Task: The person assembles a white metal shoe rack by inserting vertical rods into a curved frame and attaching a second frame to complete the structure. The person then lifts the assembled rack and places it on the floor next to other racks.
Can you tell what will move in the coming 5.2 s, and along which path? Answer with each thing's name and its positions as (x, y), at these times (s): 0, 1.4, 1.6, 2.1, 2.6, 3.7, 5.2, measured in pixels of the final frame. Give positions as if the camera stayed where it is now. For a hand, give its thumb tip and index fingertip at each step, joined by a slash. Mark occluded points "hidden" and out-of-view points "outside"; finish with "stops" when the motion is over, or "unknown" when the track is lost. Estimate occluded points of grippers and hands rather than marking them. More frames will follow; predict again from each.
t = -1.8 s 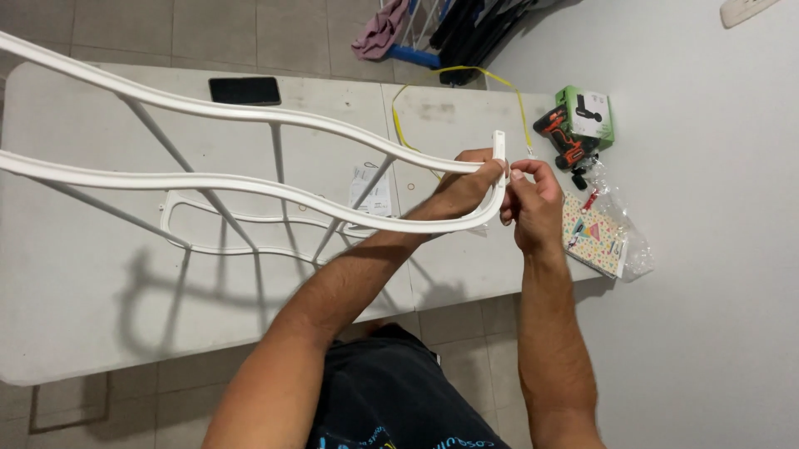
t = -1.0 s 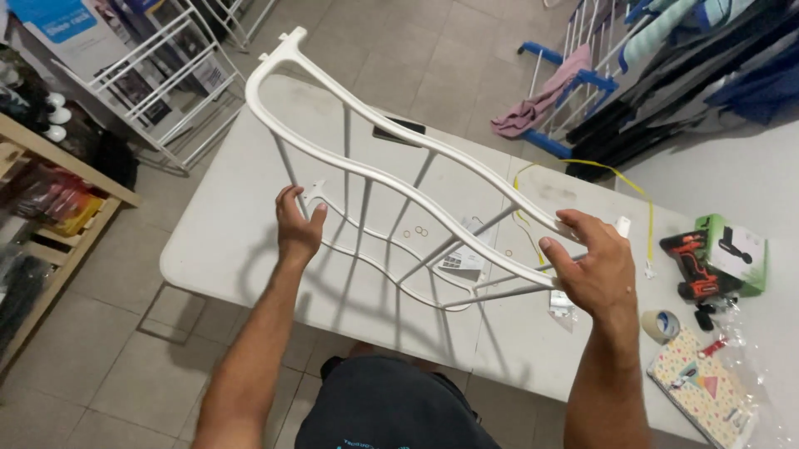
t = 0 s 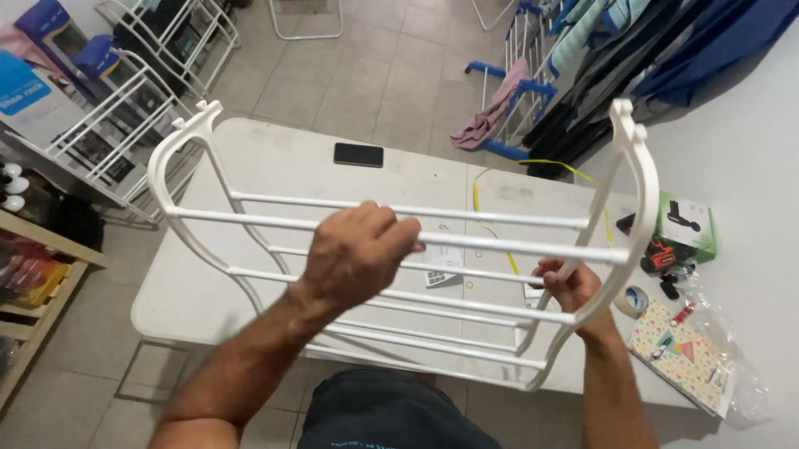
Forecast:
white metal shoe rack: (399, 262) (419, 301) (410, 301) (416, 284) (407, 283) (434, 245) (435, 259)
left hand: (419, 240)/(413, 234) (294, 229)/(313, 228) (160, 244)/(209, 229) (260, 266)/(273, 275) (263, 261)/(290, 270) (191, 238)/(273, 233) (283, 189)/(304, 216)
right hand: (542, 273)/(540, 262) (565, 264)/(554, 285) (569, 267)/(559, 288) (604, 323)/(574, 314) (582, 317)/(558, 326) (679, 289)/(631, 307) (620, 271)/(570, 283)

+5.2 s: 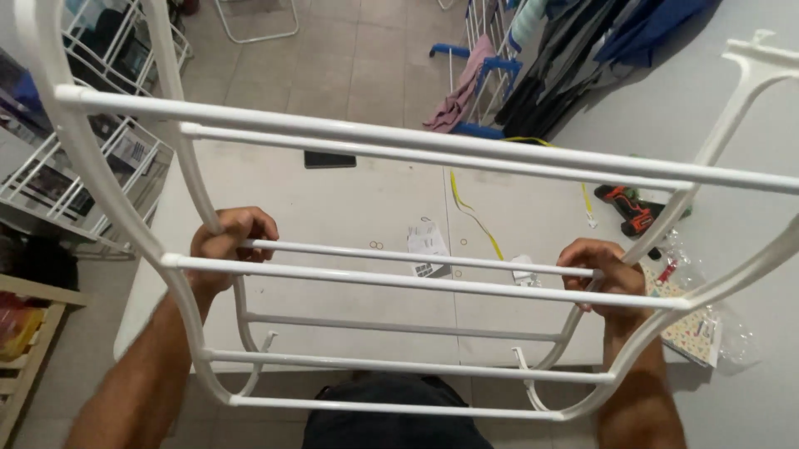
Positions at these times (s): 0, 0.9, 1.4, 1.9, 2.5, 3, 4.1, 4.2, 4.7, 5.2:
white metal shoe rack: (418, 262) (424, 276) (425, 243) (424, 252) (429, 234) (424, 229) (414, 169) (414, 173) (419, 191) (417, 229)
left hand: (251, 213)/(278, 237) (248, 332)/(287, 356) (253, 299)/(296, 317) (277, 307)/(289, 302) (279, 288)/(283, 298) (231, 263)/(280, 285) (178, 282)/(215, 227) (170, 280)/(223, 218) (85, 254)/(146, 158) (201, 209)/(204, 164)
right hand: (603, 248)/(557, 265) (603, 344)/(573, 345) (617, 323)/(566, 317) (612, 302)/(599, 313) (561, 318)/(559, 302) (594, 300)/(557, 268) (578, 299)/(564, 294) (592, 352)/(611, 254) (756, 264)/(722, 219) (722, 210)/(654, 153)

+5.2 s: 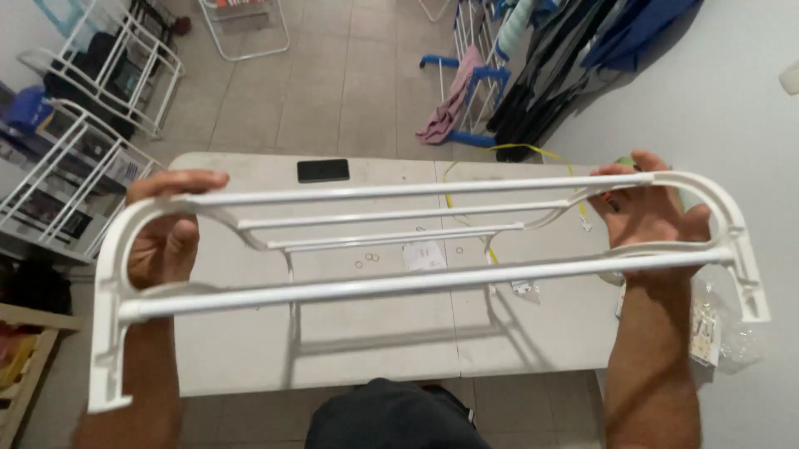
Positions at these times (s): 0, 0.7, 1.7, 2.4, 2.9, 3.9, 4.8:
white metal shoe rack: (406, 239) (400, 328) (409, 303) (418, 344) (428, 367) (478, 241) (180, 414)
left hand: (187, 226)/(190, 182) (175, 247)/(196, 232) (105, 284)/(100, 308) (156, 335)/(180, 303) (127, 386)/(178, 336) (50, 300)/(72, 287) outside
right hand: (707, 210)/(638, 156) (675, 284)/(665, 220) (647, 221)/(630, 233) (725, 351)/(758, 320) (789, 379)/(783, 339) outside (390, 343)/(392, 351)

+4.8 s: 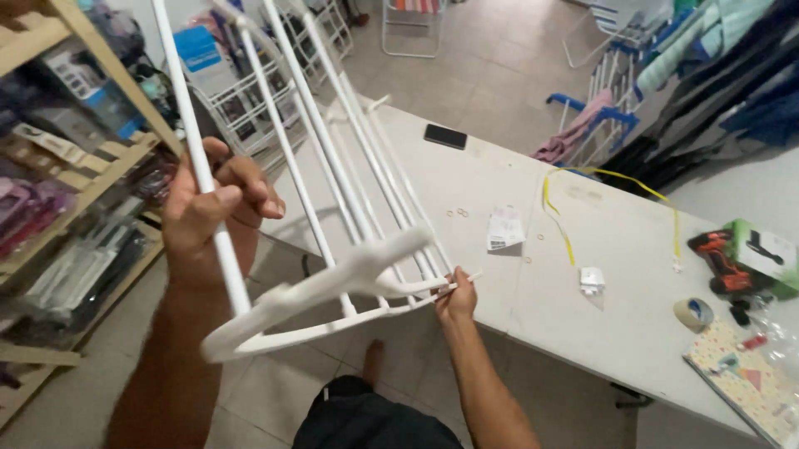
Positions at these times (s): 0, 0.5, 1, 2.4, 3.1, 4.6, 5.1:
white metal shoe rack: (337, 200) (123, 264) (6, 265) (181, 143) (196, 166) (196, 155) (196, 155)
left hand: (233, 197)/(223, 146) (50, 220)/(89, 209) (82, 200)/(100, 190) (173, 152)/(177, 156) (176, 165)/(175, 177) (168, 207)/(174, 209) (287, 204)/(296, 207)
right hand: (460, 268)/(458, 276) (339, 267)/(337, 277) (238, 226)/(246, 221) (236, 122)/(229, 126) (222, 150)/(220, 154) (244, 186)/(248, 191) (312, 273)/(313, 275)

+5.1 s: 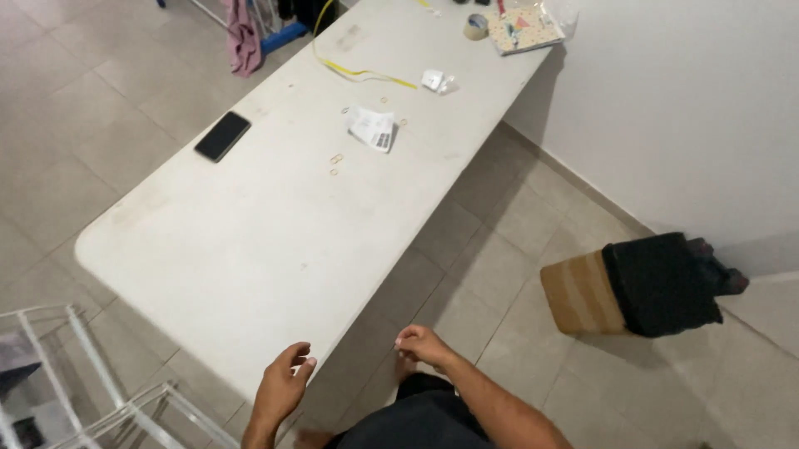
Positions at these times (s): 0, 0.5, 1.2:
left hand: (312, 364)/(311, 352) (431, 266)/(429, 260) (456, 113)/(451, 111)
right hand: (397, 344)/(398, 344) (479, 226)/(476, 228) (463, 112)/(465, 109)

